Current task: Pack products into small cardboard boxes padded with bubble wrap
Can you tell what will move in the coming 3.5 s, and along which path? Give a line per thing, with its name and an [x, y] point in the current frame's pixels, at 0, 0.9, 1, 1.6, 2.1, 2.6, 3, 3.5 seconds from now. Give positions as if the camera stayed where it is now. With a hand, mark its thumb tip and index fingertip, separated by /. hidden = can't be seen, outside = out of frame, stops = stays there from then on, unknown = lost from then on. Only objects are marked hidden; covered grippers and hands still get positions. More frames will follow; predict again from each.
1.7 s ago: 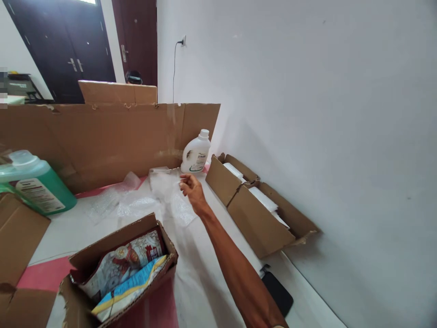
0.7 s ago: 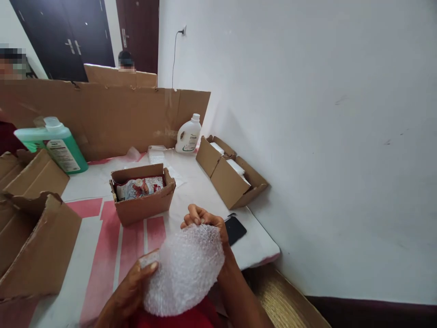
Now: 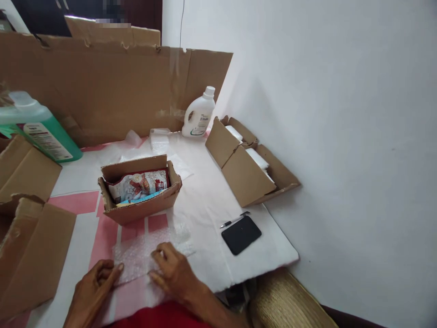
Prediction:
bubble wrap sheet: [145, 255] [164, 245] [161, 246] [157, 247] [164, 243] [166, 239] [167, 232] [154, 202]
left hand: [120, 265]/[114, 268] [151, 247]/[150, 243] [143, 245]/[138, 242] [150, 262]/[141, 253] [154, 259]/[163, 248] [158, 237]/[162, 226] [160, 240]/[165, 229] [145, 206]/[146, 196]
right hand: [152, 268]/[152, 255] [159, 267]/[154, 259] [156, 270]/[153, 262] [164, 266]/[158, 260] [168, 248]/[168, 235] [173, 240]/[172, 230] [168, 249]/[172, 222] [164, 202]/[165, 199]

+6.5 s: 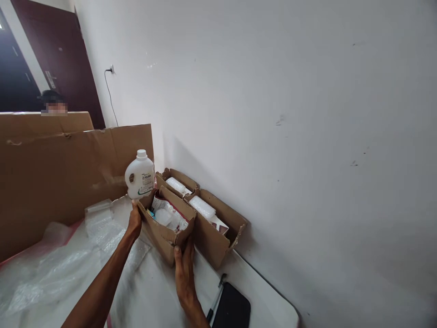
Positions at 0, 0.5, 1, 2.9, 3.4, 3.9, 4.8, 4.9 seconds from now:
cardboard box with white and blue packets: [166, 223] [165, 210] [160, 213] stops
bubble wrap sheet: [165, 216] [163, 204] [159, 202] stops
small bubble wrap sheet: [133, 253] [133, 253] [133, 253] [133, 253] [104, 249] [166, 256] outside outside
right hand: [179, 247]/[190, 235] [173, 232]/[181, 226] [142, 267]/[153, 250] [98, 278]/[110, 250] [112, 250]/[106, 248] [175, 255]/[168, 251] outside unknown

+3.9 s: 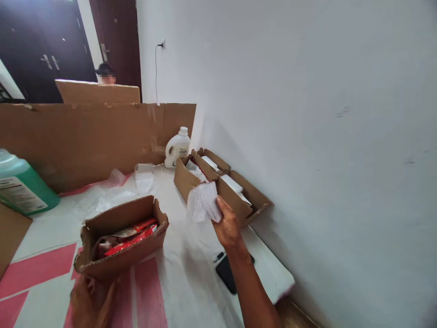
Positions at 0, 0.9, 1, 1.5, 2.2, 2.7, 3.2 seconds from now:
small bubble wrap sheet: [203, 203] [123, 326] [121, 325] [141, 303] [145, 296] [154, 310] [159, 311]
right hand: [214, 200]/[208, 199] [157, 320]/[152, 304] outside [152, 304]/[155, 285] outside [167, 295]/[162, 298] [163, 305]/[160, 300]

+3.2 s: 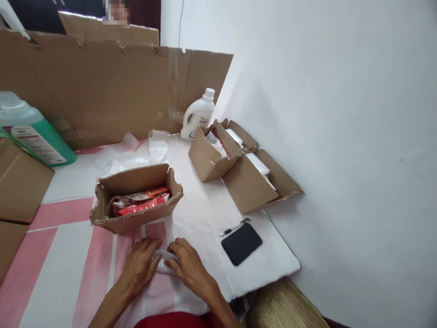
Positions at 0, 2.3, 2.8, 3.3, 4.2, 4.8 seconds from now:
cardboard box with red packets: [137, 199] [130, 236] [153, 229] [242, 202] [237, 188] [237, 183]
small bubble wrap sheet: [164, 260] [150, 231] [171, 231] [245, 203] [234, 184] [236, 181]
right hand: [170, 261]/[167, 257] [188, 225]/[176, 209] [214, 235]/[203, 214] [265, 238]/[258, 218] [245, 216]/[247, 211] [178, 235]/[181, 221]

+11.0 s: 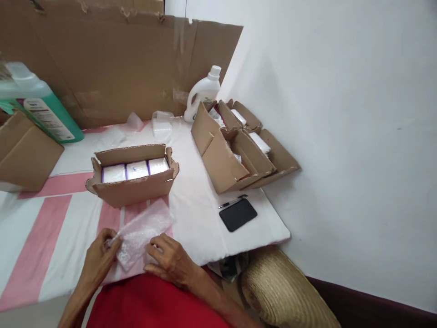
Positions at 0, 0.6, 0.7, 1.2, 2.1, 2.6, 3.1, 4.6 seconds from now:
large bubble wrap sheet: [142, 234] [161, 241] [163, 239] [168, 231] [171, 223] [171, 216] [172, 231] [135, 169]
left hand: [125, 238]/[118, 241] [140, 259]/[138, 253] [146, 265]/[143, 244] [153, 250]/[157, 247] [163, 240]/[165, 227] [164, 212]/[161, 208] [167, 233]/[166, 230] [123, 164]/[112, 159]
right hand: [140, 272]/[143, 253] [172, 260]/[162, 256] [174, 258]/[165, 255] [177, 245]/[176, 251] [176, 238]/[175, 233] [180, 211]/[181, 203] [173, 229]/[176, 228] [154, 166]/[153, 170]

